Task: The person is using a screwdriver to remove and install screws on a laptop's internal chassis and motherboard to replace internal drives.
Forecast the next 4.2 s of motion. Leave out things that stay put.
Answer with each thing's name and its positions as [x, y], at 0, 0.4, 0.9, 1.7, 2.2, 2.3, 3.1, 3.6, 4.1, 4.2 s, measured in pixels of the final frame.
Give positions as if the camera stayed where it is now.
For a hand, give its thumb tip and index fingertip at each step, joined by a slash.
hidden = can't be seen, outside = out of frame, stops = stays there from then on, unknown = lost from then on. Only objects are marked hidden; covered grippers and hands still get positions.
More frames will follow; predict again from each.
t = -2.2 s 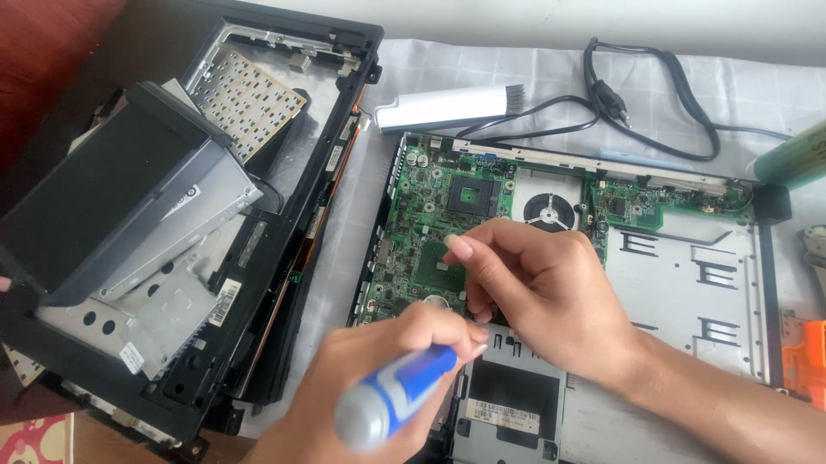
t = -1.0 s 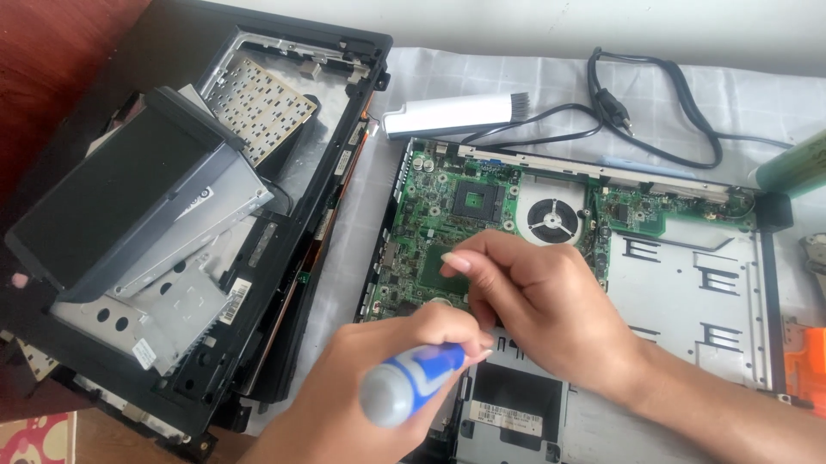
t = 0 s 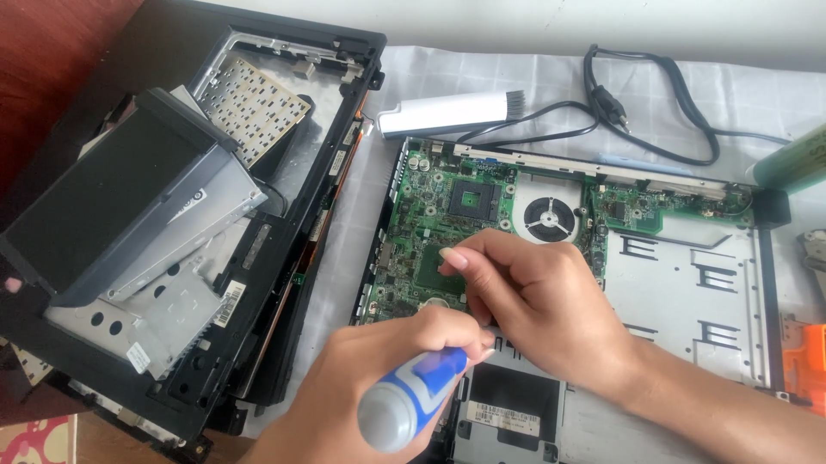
blue and grey screwdriver: [419, 388] [447, 356] [505, 315] [487, 295] [500, 322] [515, 320] [490, 344] [483, 333] [477, 331] [474, 327]
left hand: [465, 373]/[478, 351] [459, 347]/[475, 339] [477, 332]/[471, 337] [492, 339]/[502, 284] [520, 397]/[507, 339] [507, 350]/[498, 332] [495, 363]/[506, 356] [499, 386]/[497, 309] [488, 362]/[488, 311] [488, 363]/[494, 318]
right hand: [454, 264]/[447, 279] [453, 266]/[451, 288] [537, 348]/[482, 266] [486, 340]/[455, 254] [467, 358]/[462, 291] [449, 361]/[455, 262] [470, 389]/[420, 294] [470, 379]/[423, 293] [493, 352]/[444, 274] [499, 348]/[447, 271]

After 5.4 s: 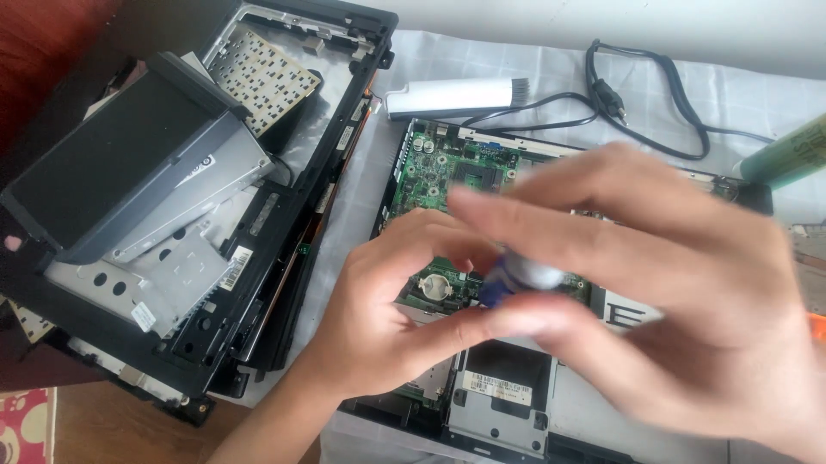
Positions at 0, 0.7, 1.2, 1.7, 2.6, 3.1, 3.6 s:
blue and grey screwdriver: [512, 278] [491, 294] [488, 292] [550, 368] [542, 285] [554, 305] [544, 299]
left hand: [508, 315]/[493, 264] [519, 344]/[500, 266] [510, 332]/[497, 285] [512, 367]/[507, 303] [522, 328]/[525, 238] [524, 329]/[539, 287] [508, 321]/[545, 259]

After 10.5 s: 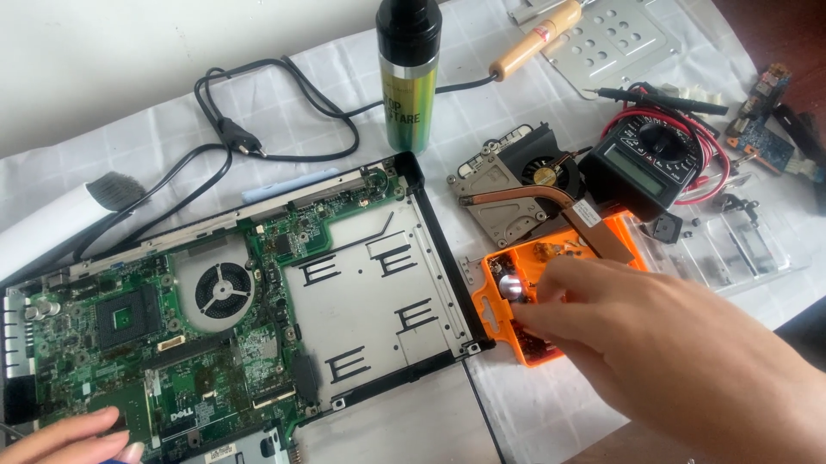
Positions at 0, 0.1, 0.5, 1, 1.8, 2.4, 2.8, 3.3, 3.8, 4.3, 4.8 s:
blue and grey screwdriver: [110, 460] [109, 461] outside outside outside outside outside outside outside outside outside
right hand: [556, 327]/[534, 335] [562, 317]/[537, 324] [549, 328]/[541, 330] [552, 346]/[539, 353] [588, 267]/[610, 276] outside outside outside outside outside outside

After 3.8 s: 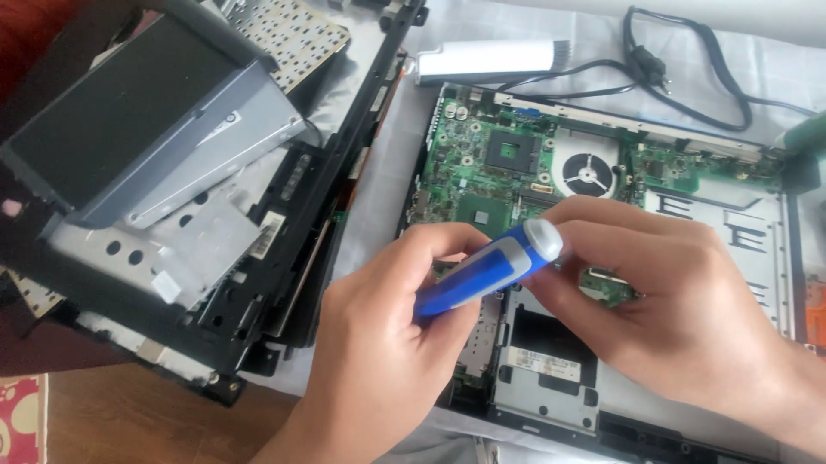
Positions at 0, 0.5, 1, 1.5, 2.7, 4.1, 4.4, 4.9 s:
blue and grey screwdriver: [475, 275] [514, 250] [507, 262] [504, 257] [624, 397] [752, 427] [753, 427] [557, 332]
left hand: [476, 276]/[479, 249] [518, 250]/[525, 232] [512, 268]/[519, 247] [513, 260]/[515, 247] [688, 375]/[651, 379] [740, 403]/[703, 398] [750, 408]/[700, 404] [660, 368]/[620, 349]
right hand: [530, 271]/[523, 276] [596, 269]/[595, 255] [619, 379]/[609, 365] [613, 401]/[600, 383] [633, 433]/[616, 399] [646, 455]/[623, 404] [664, 450]/[641, 411] [661, 288]/[590, 258]

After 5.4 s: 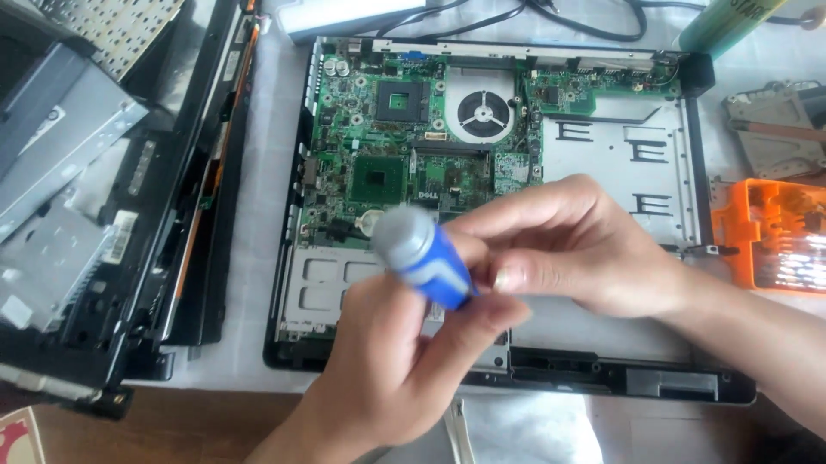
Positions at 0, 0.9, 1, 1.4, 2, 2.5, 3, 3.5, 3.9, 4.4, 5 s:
blue and grey screwdriver: [432, 267] [413, 228] [418, 228] [425, 252] [478, 273] [491, 349] [523, 392] [521, 376] [531, 359] [606, 267] [637, 349]
left hand: [507, 311]/[490, 296] [492, 279]/[492, 247] [481, 272]/[490, 232] [496, 324]/[503, 270] [526, 342]/[514, 272] [548, 374]/[536, 313] [538, 353]/[539, 348] [566, 403]/[541, 348] [559, 387]/[550, 339] [584, 377]/[554, 322] [573, 383]/[568, 330]
right hand: [502, 279]/[441, 236] [513, 293]/[440, 223] [521, 287]/[454, 217] [501, 326]/[451, 237] [525, 315]/[469, 250] [535, 339]/[467, 274] [545, 356]/[491, 305] [545, 354]/[491, 307] [559, 362]/[489, 286] [588, 356]/[643, 278] [665, 411]/[572, 315]

